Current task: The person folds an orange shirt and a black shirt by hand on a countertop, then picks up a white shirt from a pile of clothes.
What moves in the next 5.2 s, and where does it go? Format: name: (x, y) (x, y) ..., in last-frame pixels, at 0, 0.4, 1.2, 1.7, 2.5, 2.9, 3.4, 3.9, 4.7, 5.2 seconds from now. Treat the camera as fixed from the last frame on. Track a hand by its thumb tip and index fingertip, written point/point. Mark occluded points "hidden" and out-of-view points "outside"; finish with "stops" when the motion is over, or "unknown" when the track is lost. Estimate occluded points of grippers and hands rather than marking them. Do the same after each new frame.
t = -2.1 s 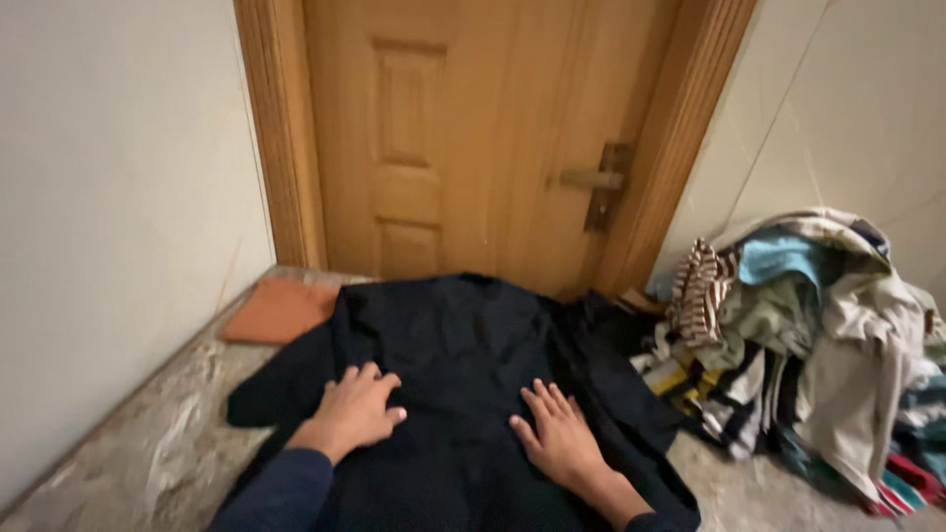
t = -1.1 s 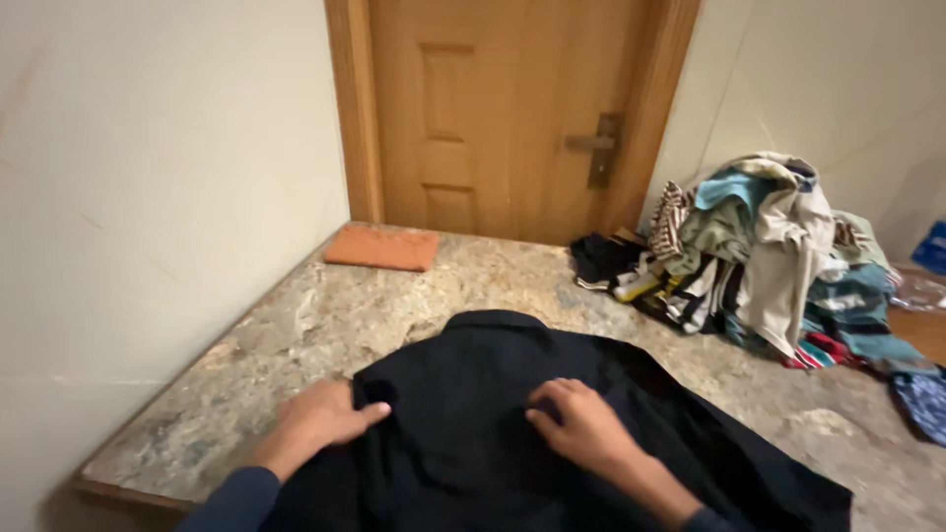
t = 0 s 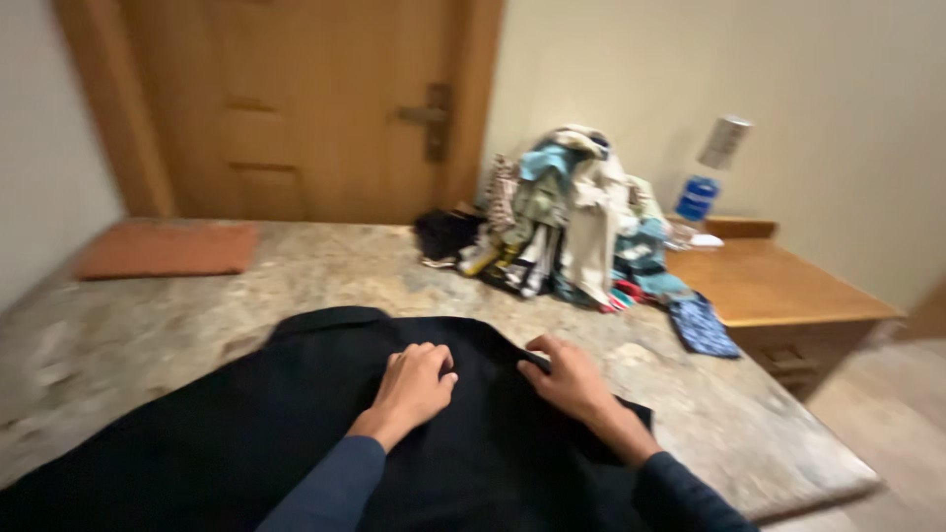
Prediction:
black button-up shirt: (340, 451) (386, 427) (387, 432) (397, 391) (356, 407) (371, 403) (374, 392) (376, 436) (359, 321) (349, 333)
left hand: (454, 380)/(447, 372) (528, 369)/(519, 336) (523, 372)/(513, 341) (505, 367)/(495, 333) (249, 409)/(227, 376) (293, 367)/(282, 353) (273, 380)/(259, 340) (273, 363)/(247, 332) (270, 302)/(250, 282) (320, 325)/(303, 294)
right hand: (522, 365)/(526, 349) (625, 376)/(618, 372) (600, 322)/(600, 320) (618, 287)/(613, 272) (449, 379)/(453, 347) (517, 348)/(530, 325) (513, 350)/(520, 319) (503, 339)/(522, 312) (467, 295)/(480, 274) (420, 297)/(431, 270)

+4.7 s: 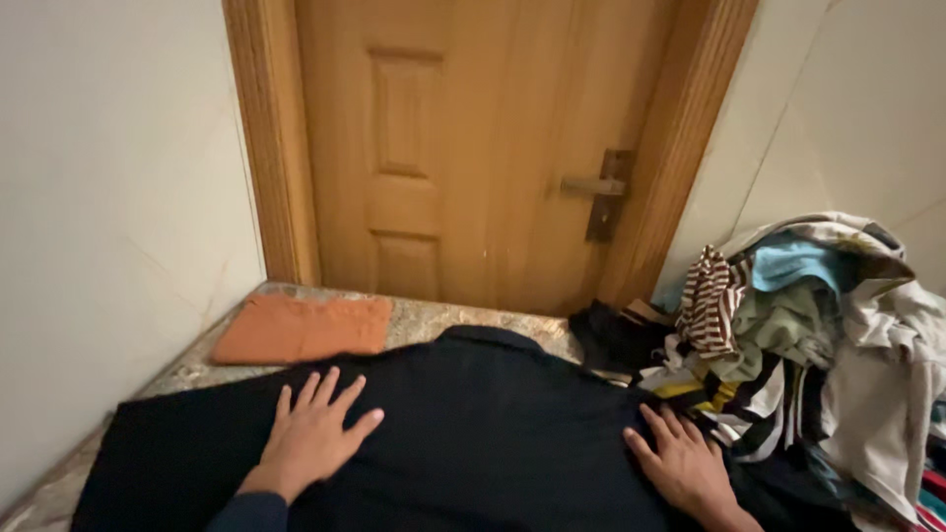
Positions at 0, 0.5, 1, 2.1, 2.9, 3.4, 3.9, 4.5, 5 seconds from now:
black button-up shirt: (480, 458) (471, 490) outside outside outside outside outside (480, 515) outside
left hand: (375, 419)/(356, 382) (435, 478)/(418, 422) outside outside/(642, 502) outside/(382, 494) outside/(310, 508) (384, 513)/(366, 453) (391, 449)/(375, 401) outside
right hand: (632, 439)/(648, 407) (571, 443)/(590, 404) outside outside outside outside (652, 514)/(657, 470) (623, 455)/(628, 418) outside

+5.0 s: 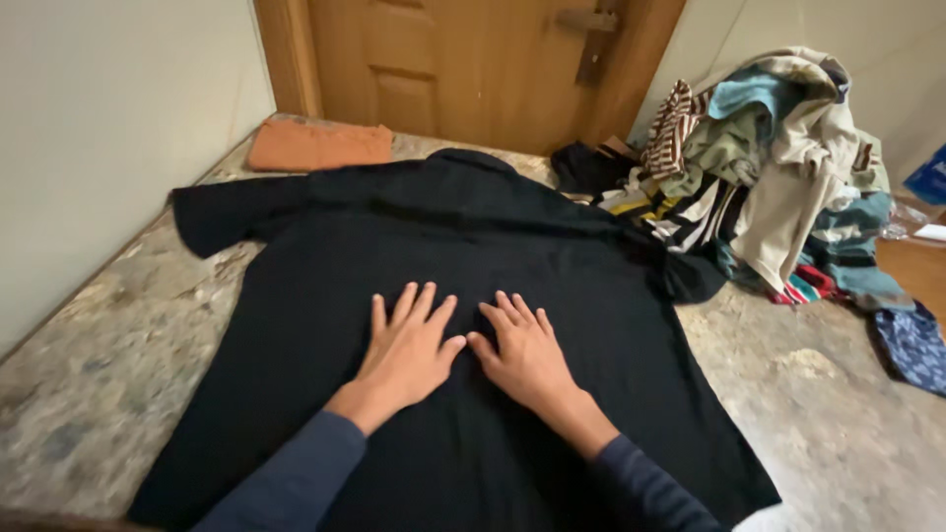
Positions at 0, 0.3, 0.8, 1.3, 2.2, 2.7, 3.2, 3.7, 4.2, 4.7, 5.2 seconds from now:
black button-up shirt: (458, 318) (464, 338) (466, 327) (468, 314) (457, 324) (462, 332) (456, 328) (476, 311) (454, 258) stops
left hand: (458, 342)/(449, 297) (338, 367)/(324, 317) (350, 318)/(337, 278) (367, 304)/(348, 265) (337, 374)/(323, 329) (340, 477)/(373, 403) (350, 449)/(361, 422) (267, 360)/(259, 340) (327, 243)/(318, 237) (344, 202)/(333, 200) (419, 240)/(418, 228)
right hand: (475, 339)/(487, 306) (610, 369)/(620, 334) (605, 330)/(614, 302) (602, 313)/(616, 283) (624, 374)/(638, 341) (672, 487)/(639, 416) (703, 443)/(683, 411) (718, 350)/(705, 325) (629, 254)/(630, 245) (569, 215)/(576, 215) (516, 244)/(518, 231)

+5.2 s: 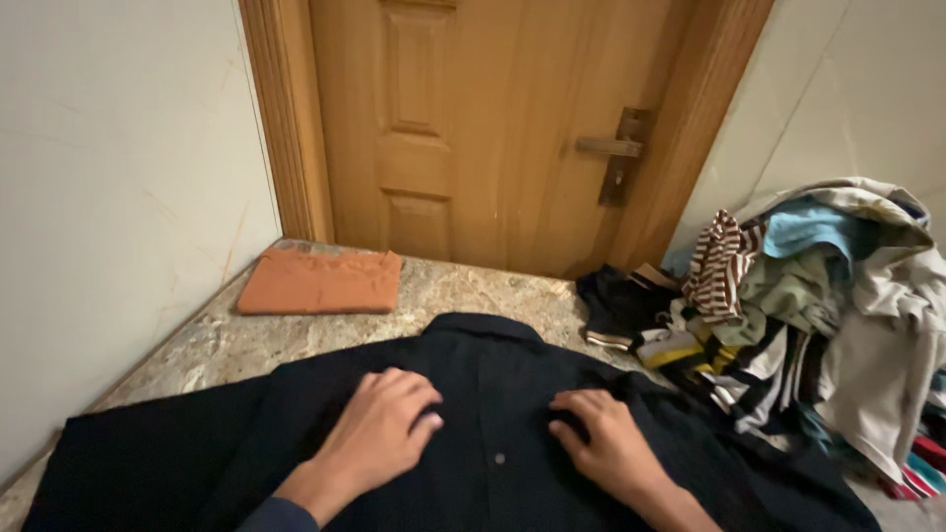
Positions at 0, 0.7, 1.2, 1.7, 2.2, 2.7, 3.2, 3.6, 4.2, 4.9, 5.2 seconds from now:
black button-up shirt: (480, 443) (501, 519) outside outside outside outside outside outside outside stops
left hand: (433, 425)/(433, 404) (416, 502)/(406, 443) outside (589, 470)/(584, 442) (558, 426)/(547, 423) (554, 475)/(551, 465) (522, 483)/(495, 479) (542, 465)/(518, 456) (549, 514)/(539, 457) outside/(541, 497) outside/(359, 518)
right hand: (557, 425)/(559, 405) (689, 513)/(708, 465) outside outside/(793, 527) outside outside (597, 510)/(598, 490) (565, 491)/(562, 457) (585, 499)/(594, 451) outside/(652, 516) outside

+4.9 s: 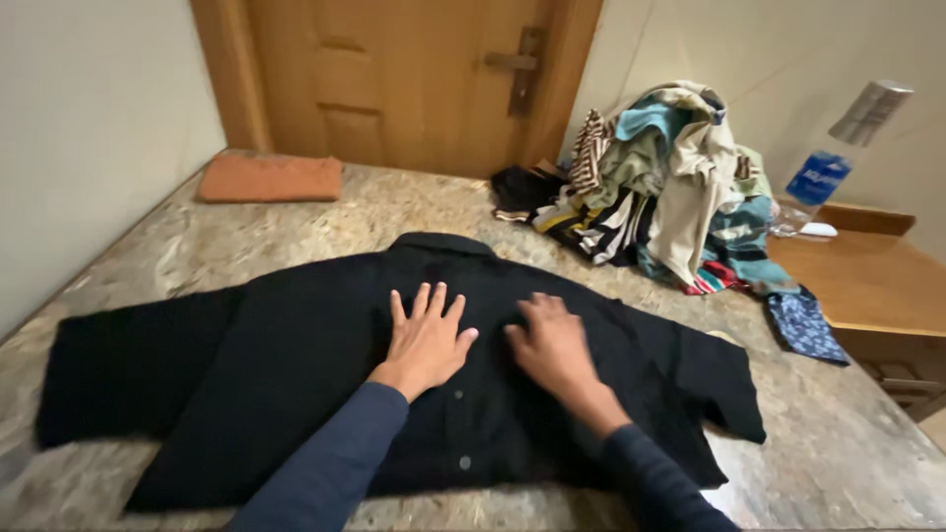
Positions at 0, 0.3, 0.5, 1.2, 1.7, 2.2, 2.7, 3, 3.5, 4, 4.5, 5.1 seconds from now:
black button-up shirt: (436, 369) (436, 369) (436, 369) (436, 369) (451, 335) (445, 345) (450, 350) (458, 348) (464, 334) (455, 347) stops
left hand: (469, 338)/(454, 299) (349, 356)/(331, 318) (283, 360)/(265, 319) (362, 348)/(355, 311) (132, 358)/(72, 375) (110, 309)/(93, 329) (282, 291)/(269, 293) (283, 309)/(288, 301) (287, 342)/(280, 311) (336, 341)/(335, 304) (312, 338)/(301, 304) (425, 324)/(413, 290)
right hand: (511, 332)/(526, 304) (537, 343)/(544, 318) (594, 342)/(607, 317) (371, 330)/(376, 306) (305, 342)/(324, 304) (256, 346)/(279, 305) (268, 351)/(288, 309) (286, 392)/(277, 347) (366, 349)/(363, 306) (344, 340)/(352, 308) (372, 333)/(390, 301) (579, 315)/(602, 292)

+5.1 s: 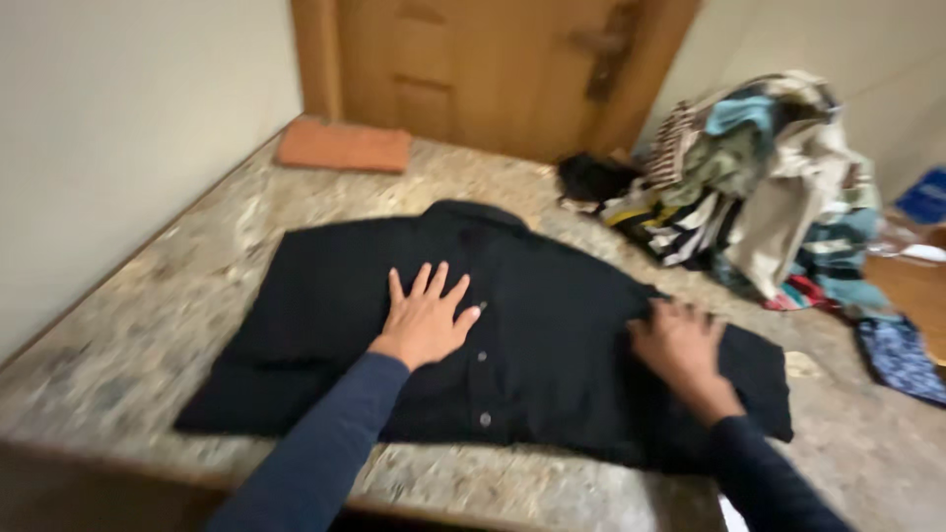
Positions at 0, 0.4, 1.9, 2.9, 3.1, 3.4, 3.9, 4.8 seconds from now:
black button-up shirt: (480, 337) (478, 357) (476, 380) (502, 341) (513, 341) (492, 341) (457, 368) (474, 355)
left hand: (472, 315)/(462, 279) (513, 393)/(504, 346) (440, 301)/(421, 263) (720, 424)/(687, 350) (696, 424)/(679, 359) (626, 297)/(624, 310) (568, 338)/(563, 325) (594, 357)/(602, 314)
right hand: (631, 323)/(659, 302) (539, 374)/(557, 339) (534, 334)/(554, 306) (811, 359)/(831, 372) (772, 333)/(795, 324) (666, 316)/(678, 295) (623, 341)/(627, 327) (614, 349)/(626, 323)

